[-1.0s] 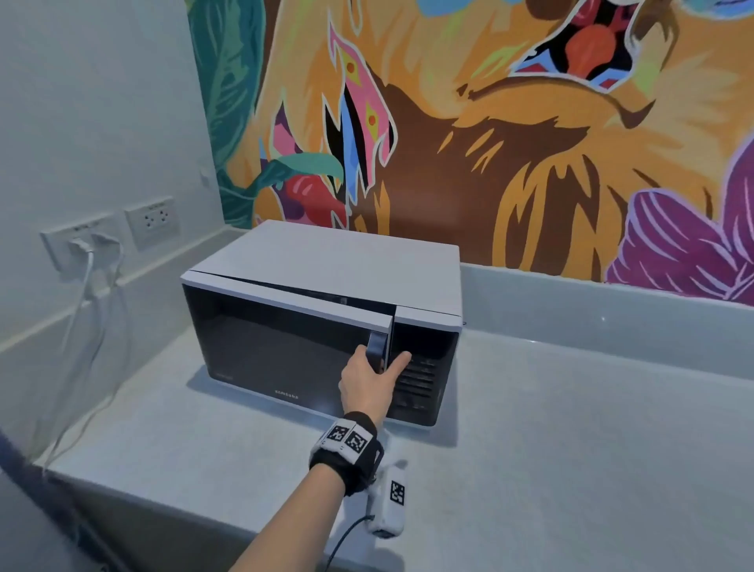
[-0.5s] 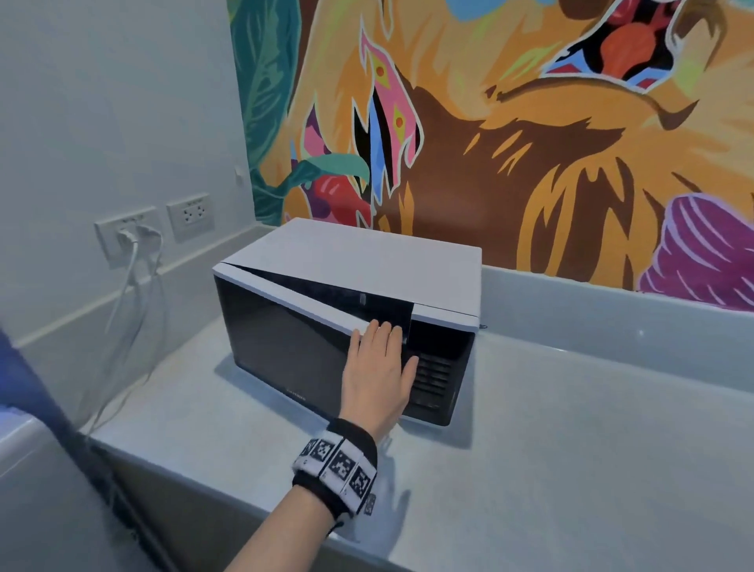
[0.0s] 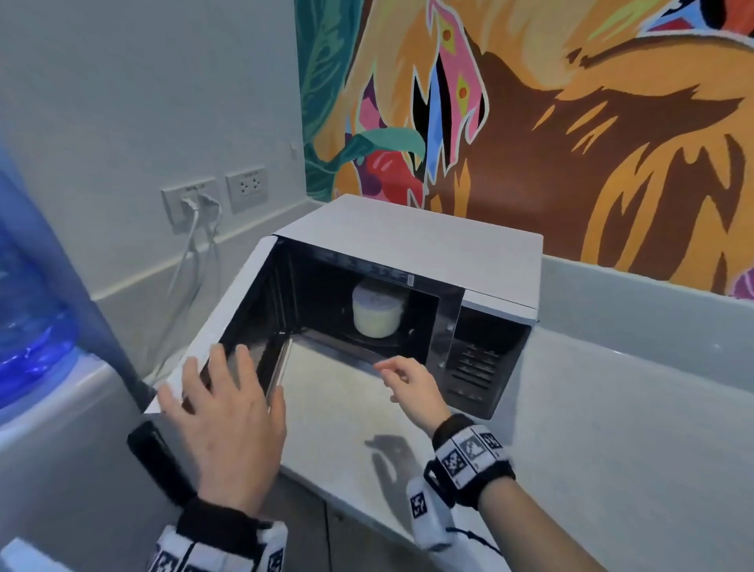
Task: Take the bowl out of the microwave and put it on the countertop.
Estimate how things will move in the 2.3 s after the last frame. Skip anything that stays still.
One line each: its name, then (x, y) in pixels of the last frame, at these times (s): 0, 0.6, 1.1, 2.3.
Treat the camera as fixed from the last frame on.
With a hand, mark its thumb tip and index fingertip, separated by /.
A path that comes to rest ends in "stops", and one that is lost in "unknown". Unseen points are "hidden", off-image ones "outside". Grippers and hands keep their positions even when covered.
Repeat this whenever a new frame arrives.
black microwave door with white trim: (233, 334) (221, 287) stops
round translucent lidded bowl of food: (378, 309) (376, 306) (370, 305) (642, 516)
left hand: (274, 408)/(238, 368) (357, 304)/(350, 309) (354, 306)/(353, 319) (642, 540)/(612, 501)
right hand: (385, 371)/(370, 371) (400, 323)/(402, 325) (390, 312)/(386, 312) (667, 515)/(651, 528)

